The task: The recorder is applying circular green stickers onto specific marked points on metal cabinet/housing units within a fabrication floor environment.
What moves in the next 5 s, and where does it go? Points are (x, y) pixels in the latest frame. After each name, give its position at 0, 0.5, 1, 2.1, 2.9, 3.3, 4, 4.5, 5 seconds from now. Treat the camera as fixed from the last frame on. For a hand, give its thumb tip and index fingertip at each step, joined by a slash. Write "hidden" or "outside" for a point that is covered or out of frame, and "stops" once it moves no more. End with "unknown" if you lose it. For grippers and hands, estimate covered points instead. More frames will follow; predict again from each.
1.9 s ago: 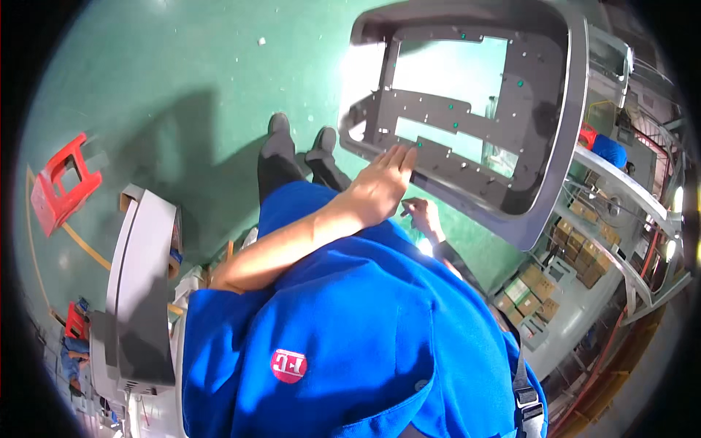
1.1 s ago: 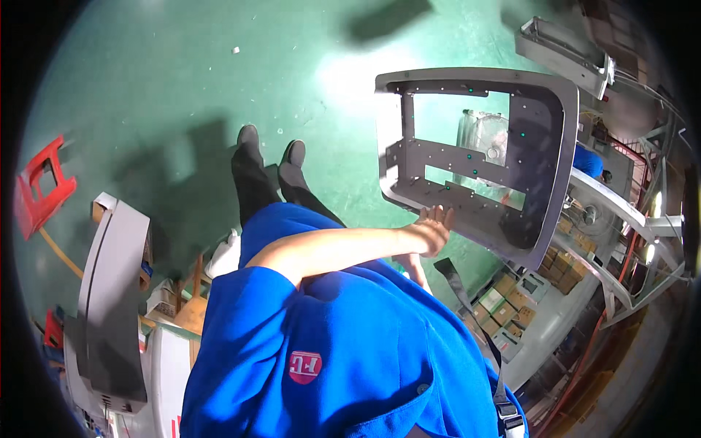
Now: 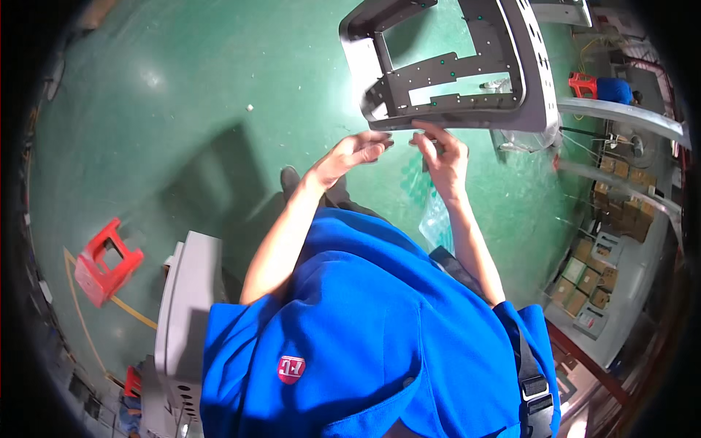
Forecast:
clear sheet of green dot stickers: (432, 206) (354, 161) (334, 89) outside outside hidden hidden hidden hidden
gray metal housing: (451, 64) (509, 43) stops
left hand: (386, 159)/(391, 135) (365, 160)/(362, 144) (320, 61)/(318, 60) outside outside unknown
right hand: (418, 139)/(417, 126) (399, 85)/(405, 53) (369, 127)/(353, 143) outside outside unknown

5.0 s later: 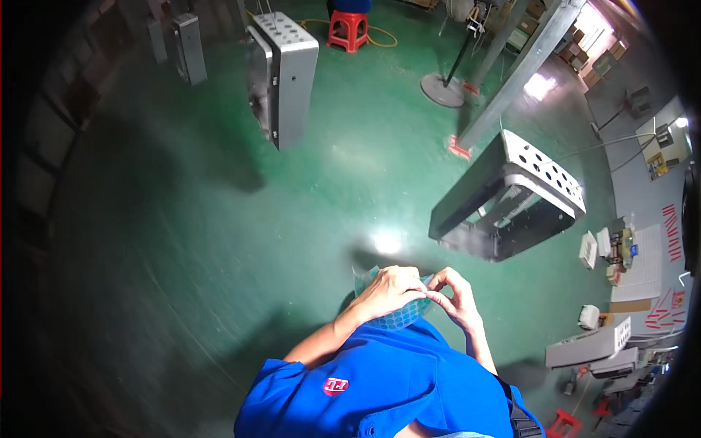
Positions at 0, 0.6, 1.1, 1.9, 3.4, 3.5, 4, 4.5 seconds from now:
clear sheet of green dot stickers: (394, 303) (309, 177) (297, 132) (323, 203) (509, 227) (513, 227) (539, 224) (553, 236)
gray metal housing: (507, 199) (507, 199) (507, 199) (507, 199) (507, 199) (507, 199) (573, 249) (586, 251)
gray metal housing: (280, 77) (280, 77) (285, 59) (324, 96) (324, 96) (324, 96) (324, 96) hidden
round green sticker: hidden (365, 180) (318, 147) hidden (491, 273) (494, 275) (526, 287) hidden
left hand: (422, 295)/(422, 292) (310, 151)/(287, 129) (310, 113)/(284, 90) (350, 184)/(356, 169) (526, 241)/(533, 230) (532, 241)/(540, 226) (550, 240)/(567, 220) (561, 249)/(576, 239)
right hand: (426, 296)/(433, 290) (363, 182)/(371, 182) (314, 147)/(322, 149) (341, 187)/(344, 191) (492, 273)/(490, 273) (495, 275)/(493, 275) (526, 286)/(524, 286) (557, 251)/(557, 251)

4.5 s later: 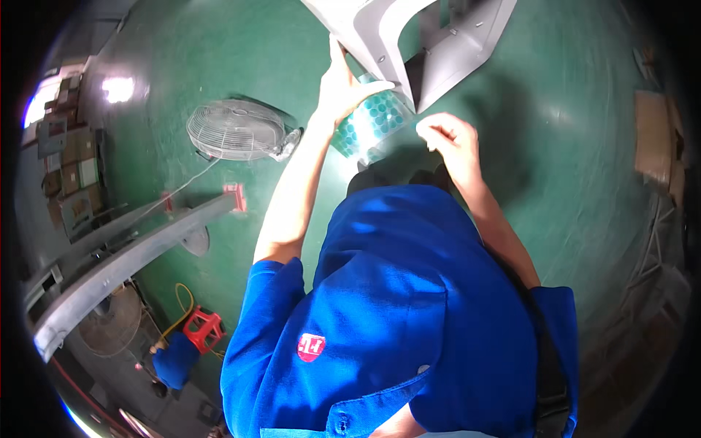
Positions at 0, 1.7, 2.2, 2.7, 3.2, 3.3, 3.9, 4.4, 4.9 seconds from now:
clear sheet of green dot stickers: (370, 120) (358, 134) (361, 136) (361, 138) (358, 141) (358, 140) (365, 142) (367, 159) (363, 216)
gray metal housing: (411, 44) (416, 57) (418, 61) (428, 66) (428, 68) (430, 67) (439, 66) (424, 101) (453, 139)
round green sticker: hidden (399, 71) (401, 77) (406, 80) hidden hidden hidden (396, 104) hidden
left hand: (391, 88)/(335, 35) (385, 98)/(374, 54) (386, 96)/(389, 59) (403, 93)/(394, 59) (408, 90)/(397, 60) (407, 92)/(394, 60) (403, 113)/(394, 55) (404, 140)/(398, 82) (390, 212)/(398, 151)
right hand: (423, 129)/(421, 128) (405, 88)/(405, 79) (410, 96)/(410, 85) (413, 98)/(415, 90) (415, 100)/(416, 91) (413, 101)/(414, 92) (411, 99)/(402, 102) (414, 158)/(422, 153) (416, 207)/(421, 206)

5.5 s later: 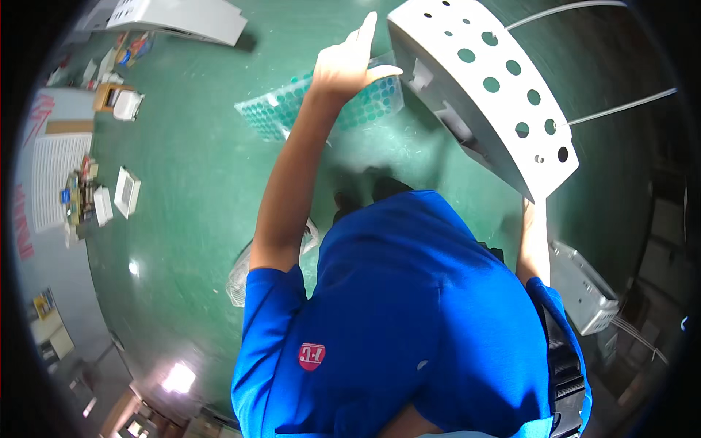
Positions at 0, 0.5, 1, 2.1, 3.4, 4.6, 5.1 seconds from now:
clear sheet of green dot stickers: (318, 104) (357, 121) (276, 149) hidden (145, 180) (131, 131) (149, 42)
gray metal housing: (482, 96) (490, 132) (527, 273) stops
left hand: (395, 71)/(377, 24) (412, 111)/(429, 60) (313, 128)/(306, 117) (224, 219)/(220, 225) (141, 160)/(144, 164) (130, 114)/(133, 117) (163, 24)/(168, 14)
right hand: (544, 149)/(541, 141) (550, 204)/(552, 196) (450, 218)/(448, 214) (322, 151)/(326, 153) (227, 172)/(234, 174) (166, 130)/(172, 134) (177, 70)/(185, 68)

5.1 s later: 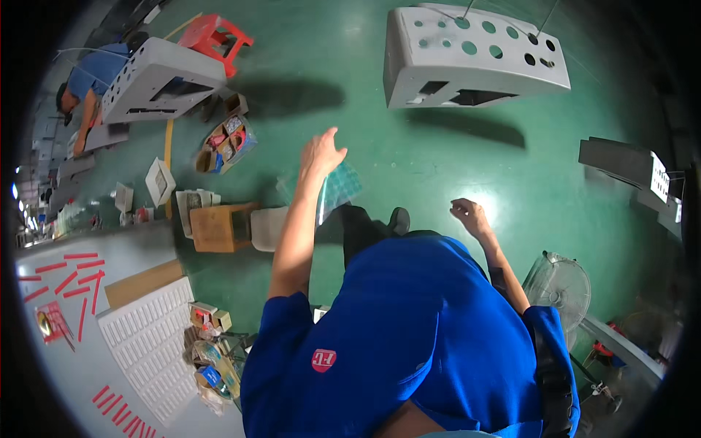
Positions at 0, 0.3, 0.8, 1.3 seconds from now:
clear sheet of green dot stickers: (329, 188) (314, 98) (321, 106) (338, 156)
gray metal housing: (473, 59) (478, 79) (485, 120) (506, 139)
left hand: (343, 148)/(332, 129) (375, 78)/(389, 45) (392, 123)/(419, 100) (398, 151)/(401, 147)
right hand: (450, 211)/(452, 203) (465, 134)/(463, 127) (491, 102)/(554, 97) (533, 135)/(581, 110)

